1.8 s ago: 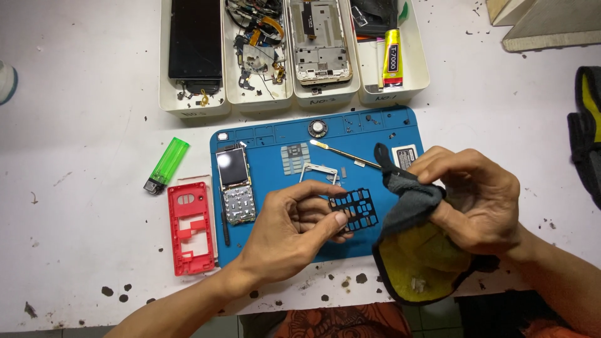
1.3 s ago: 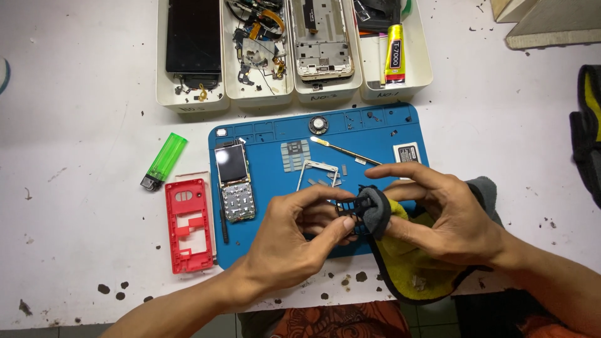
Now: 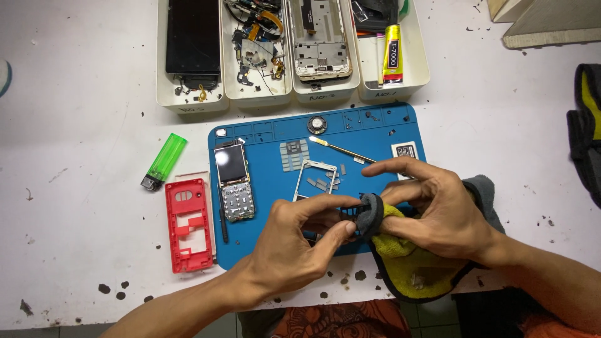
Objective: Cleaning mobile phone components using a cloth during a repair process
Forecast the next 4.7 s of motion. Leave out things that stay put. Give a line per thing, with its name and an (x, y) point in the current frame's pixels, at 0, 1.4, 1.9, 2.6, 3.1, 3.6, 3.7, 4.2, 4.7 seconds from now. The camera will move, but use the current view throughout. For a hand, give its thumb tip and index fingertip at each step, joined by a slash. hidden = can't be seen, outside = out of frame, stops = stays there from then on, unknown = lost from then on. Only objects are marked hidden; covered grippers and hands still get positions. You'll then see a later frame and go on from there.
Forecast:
black plastic keypad grid: (352, 216) (355, 218) (355, 218) (354, 220) (354, 220) (361, 210) (357, 205) (359, 197) (362, 201)
yellow and gray cleaning cloth: (420, 256) (419, 255) (419, 256) (418, 254) (418, 255) (426, 236) (424, 234) (423, 252) (420, 251)
left hand: (352, 225)/(361, 202) (355, 228)/(364, 201) (353, 226)/(361, 206) (353, 227)/(362, 207) (354, 229)/(362, 209) (347, 215)/(351, 194) (346, 211)/(347, 190) (350, 213)/(348, 173) (352, 219)/(356, 190)
right hand: (375, 227)/(363, 174) (365, 217)/(359, 177) (371, 223)/(361, 180) (366, 215)/(360, 185) (368, 217)/(359, 184) (409, 189)/(386, 141) (406, 190)/(385, 141) (374, 217)/(365, 165) (370, 210)/(371, 168)

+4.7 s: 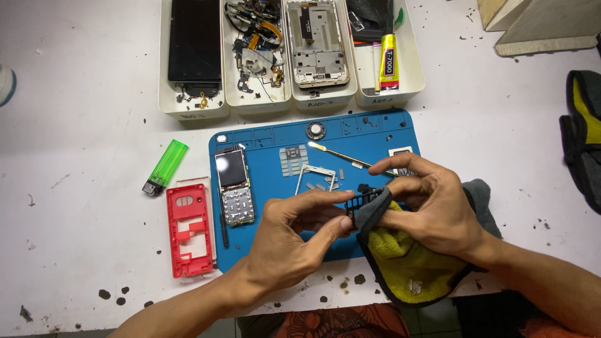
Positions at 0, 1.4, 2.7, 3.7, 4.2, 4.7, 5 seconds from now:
black plastic keypad grid: (361, 205) (348, 186) (358, 204) stops
left hand: (351, 221)/(354, 194) (344, 213)/(328, 196) (353, 229)/(348, 183) stops
right hand: (368, 214)/(369, 172) (385, 198)/(370, 155) (368, 218)/(364, 163) (376, 218)/(373, 169) (373, 218)/(372, 168) (372, 226)/(374, 169) (371, 229)/(361, 161)

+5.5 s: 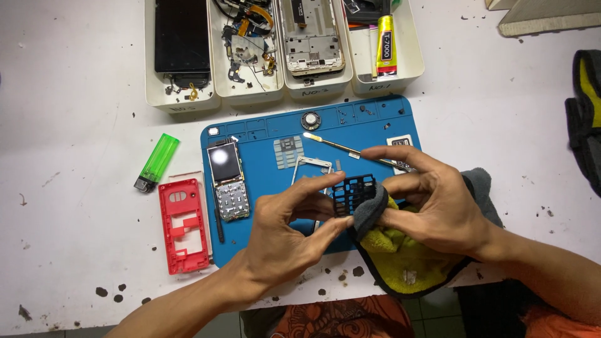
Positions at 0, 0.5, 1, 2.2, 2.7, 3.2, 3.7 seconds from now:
black plastic keypad grid: (354, 194) (354, 195) (354, 194) (335, 180) (356, 196) (367, 203) (356, 199)
yellow and gray cleaning cloth: (414, 248) (415, 248) (417, 248) (421, 236) (420, 250) (420, 257) (422, 250)
left hand: (351, 222)/(343, 174) (352, 224)/(345, 177) (352, 222)/(344, 177) (339, 210)/(320, 162) (350, 225)/(346, 179) (354, 226)/(355, 190) (356, 224)/(344, 181)
right hand: (367, 217)/(363, 153) (365, 218)/(363, 162) (368, 211)/(357, 152) (395, 182)/(385, 139) (365, 213)/(359, 154) (362, 227)/(348, 152) (385, 201)/(363, 142)

